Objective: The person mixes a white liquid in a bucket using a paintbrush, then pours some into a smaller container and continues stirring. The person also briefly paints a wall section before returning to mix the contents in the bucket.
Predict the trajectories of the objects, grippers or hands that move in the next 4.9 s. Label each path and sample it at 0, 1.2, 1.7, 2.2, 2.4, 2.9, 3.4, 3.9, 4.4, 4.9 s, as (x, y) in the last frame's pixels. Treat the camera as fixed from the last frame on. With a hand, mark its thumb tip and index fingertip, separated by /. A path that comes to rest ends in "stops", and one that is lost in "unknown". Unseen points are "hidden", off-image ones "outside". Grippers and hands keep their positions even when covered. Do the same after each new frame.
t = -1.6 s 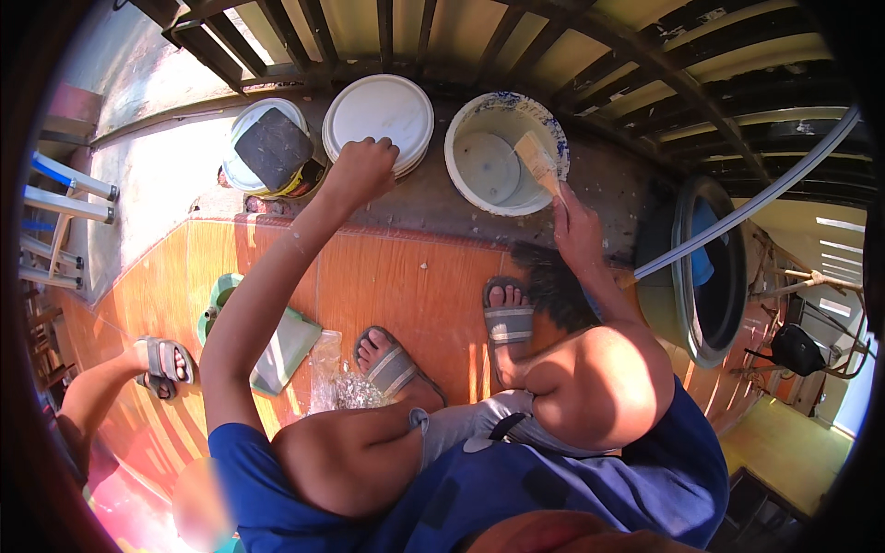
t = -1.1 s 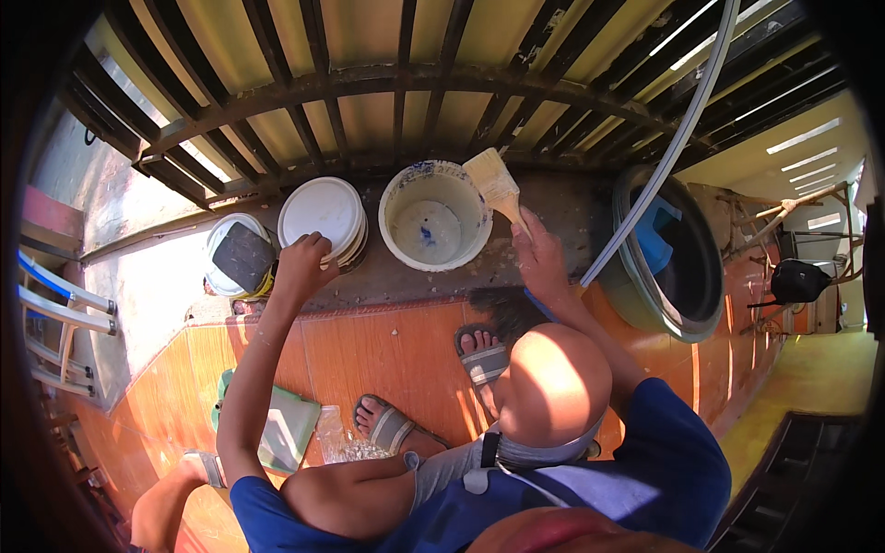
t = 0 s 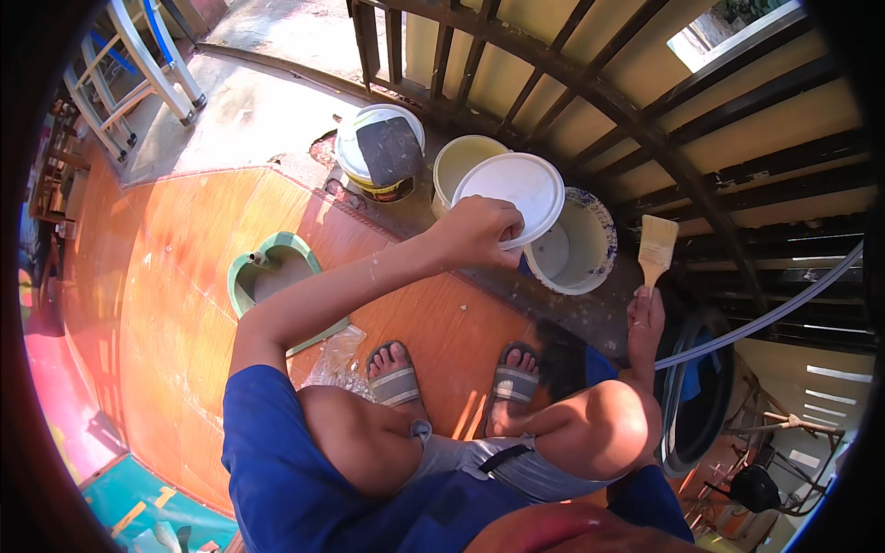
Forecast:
wooden-handled paintbrush: (655, 254) (605, 243) (505, 181) (488, 173) (478, 169) (505, 166) (598, 212) (563, 237) (555, 233) (546, 236)
round white bucket lid: (509, 199) (443, 300) (432, 285) stops
white bucket with blue-stained rim: (570, 243) (570, 243) (570, 243) (570, 243) (570, 243) (570, 243) (570, 243) (570, 243) (570, 243) (549, 235)
left hand: (512, 251)/(511, 234) (439, 271)/(439, 280) (426, 255)/(427, 266) (423, 257)/(426, 269) (422, 256)/(425, 268) (420, 253)/(420, 259) (415, 245)/(414, 249) (443, 250)/(445, 244) (515, 244)/(529, 249) (503, 243)/(506, 247)
right hand: (646, 290)/(636, 296) (608, 274)/(602, 289) (522, 178)/(531, 185) (494, 161)/(507, 156) (490, 162)/(499, 160) (528, 161)/(536, 166) (631, 222)/(625, 236) (569, 237)/(576, 238) (559, 228)/(564, 226) (558, 223)/(555, 223)

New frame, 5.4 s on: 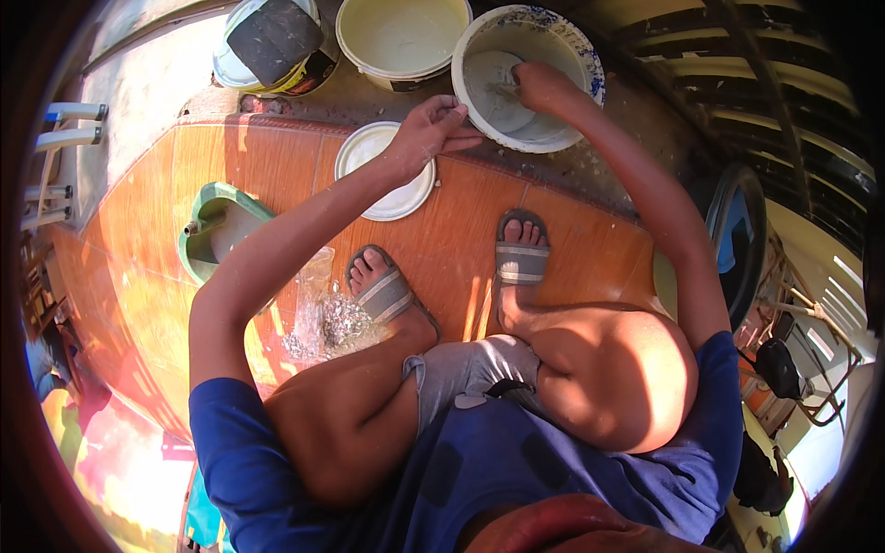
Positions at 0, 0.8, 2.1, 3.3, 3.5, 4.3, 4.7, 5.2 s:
wooden-handled paintbrush: (514, 86) (512, 71) (512, 81) (498, 6) (431, 6) (413, 29) (428, 4) outside
right hand: (522, 87)/(521, 82) (522, 72)/(522, 68) (516, 81)/(521, 76) (546, 7)/(553, 29) outside/(486, 2) (432, 15)/(455, 18) outside/(467, 9) (498, 11)/(488, 14)

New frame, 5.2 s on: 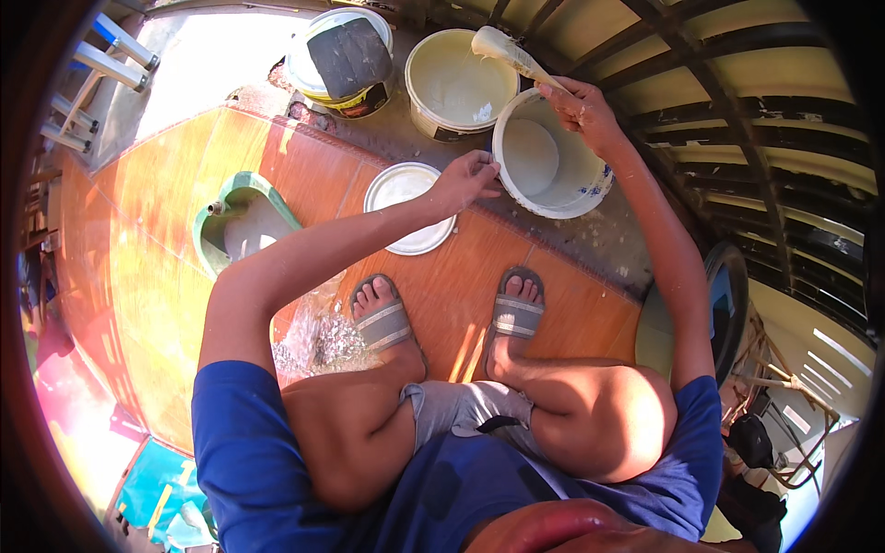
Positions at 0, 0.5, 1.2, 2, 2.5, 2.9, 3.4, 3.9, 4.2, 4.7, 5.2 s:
wooden-handled paintbrush: (520, 59) (647, 115) (605, 169) (587, 181) (579, 181) (575, 181) (572, 181) (570, 184) (569, 185) (569, 181) (572, 178)
right hand: (545, 88)/(535, 88) (658, 155)/(642, 153) (624, 193)/(628, 183) (597, 215)/(601, 204) (588, 216)/(592, 203) (587, 214)/(591, 201) (583, 216)/(590, 202) (580, 218)/(586, 204) (577, 219)/(583, 205) (580, 215)/(585, 201) (584, 212)/(589, 198)

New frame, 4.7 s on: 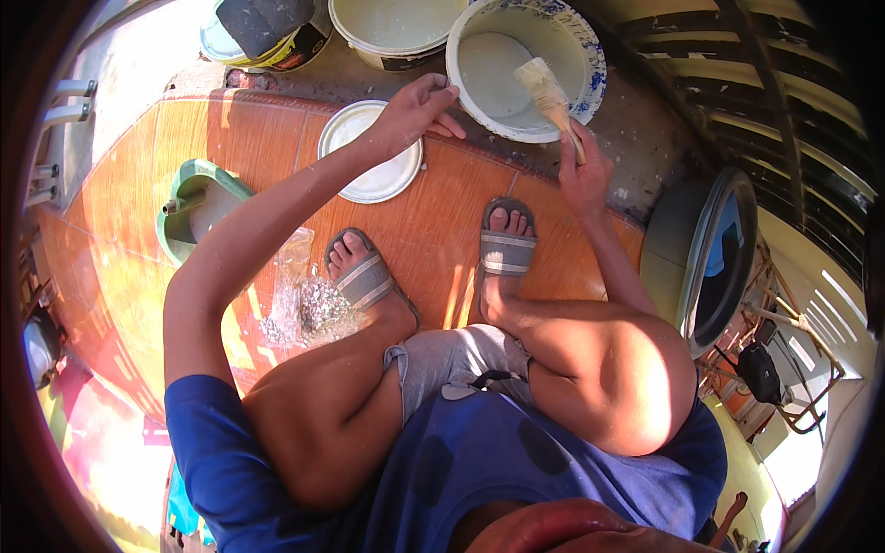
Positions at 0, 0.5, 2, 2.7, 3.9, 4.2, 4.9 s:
wooden-handled paintbrush: (549, 98) (553, 94) (555, 92) (567, 96) (406, 10) outside outside
right hand: (567, 137)/(571, 120) (570, 133)/(576, 116) (579, 124)/(582, 113) (607, 119)/(592, 132) (427, 3)/outside outside outside

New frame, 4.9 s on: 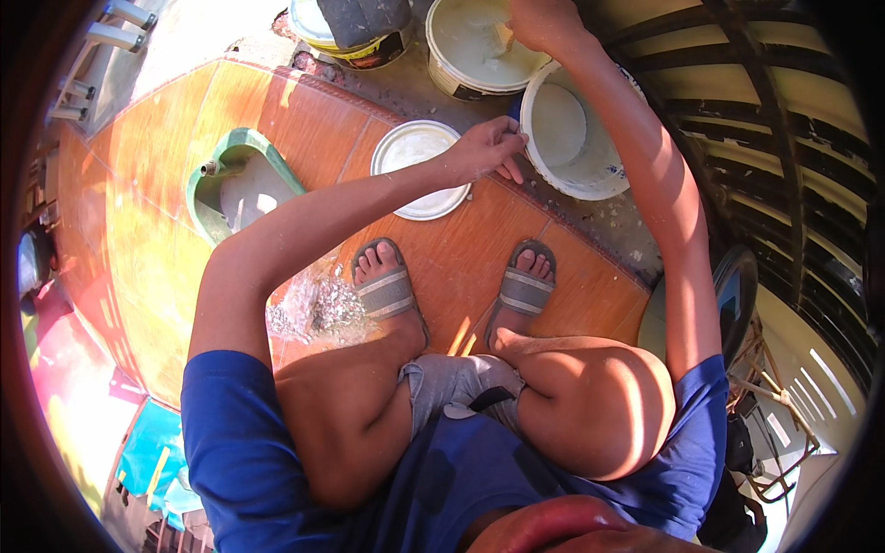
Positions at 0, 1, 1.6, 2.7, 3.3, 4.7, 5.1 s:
wooden-handled paintbrush: (503, 37) (521, 31) (539, 25) (550, 19) (600, 142) (548, 102) hidden
right hand: (521, 28)/(529, 23) (560, 31)/(558, 50) (579, 48)/(560, 59) (581, 79)/(584, 77) (624, 147)/(628, 167) (550, 102)/(557, 103) (582, 130)/(585, 128)

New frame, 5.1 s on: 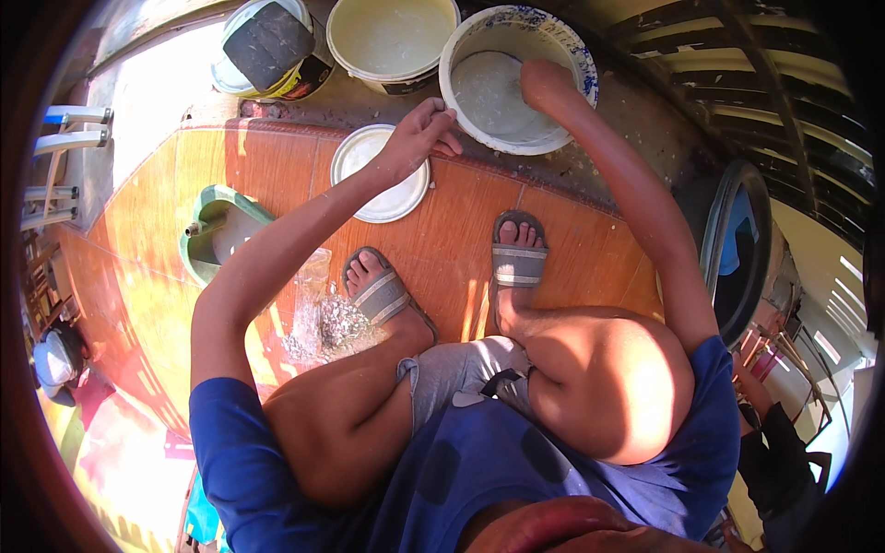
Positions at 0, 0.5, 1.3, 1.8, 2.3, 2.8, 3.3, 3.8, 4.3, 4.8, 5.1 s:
wooden-handled paintbrush: hidden hidden hidden hidden hidden (482, 60) (505, 56) hidden hidden hidden hidden
left hand: (454, 110)/(458, 114) (440, 110)/(446, 117) (433, 110)/(441, 110) (432, 109)/(441, 110) (443, 111)/(448, 119) (447, 112)/(452, 119) (451, 111)/(454, 120) (452, 110)/(453, 119) (433, 108)/(439, 116) stops
right hand: (527, 86)/(532, 83) (494, 76)/(491, 73) (480, 84)/(479, 74) (461, 99)/(456, 93) (515, 94)/(514, 88) (490, 68)/(493, 66) (517, 66)/(517, 62) (505, 99)/(505, 97) (470, 94)/(467, 96) (448, 82)/(451, 75) (453, 75)/(454, 68)

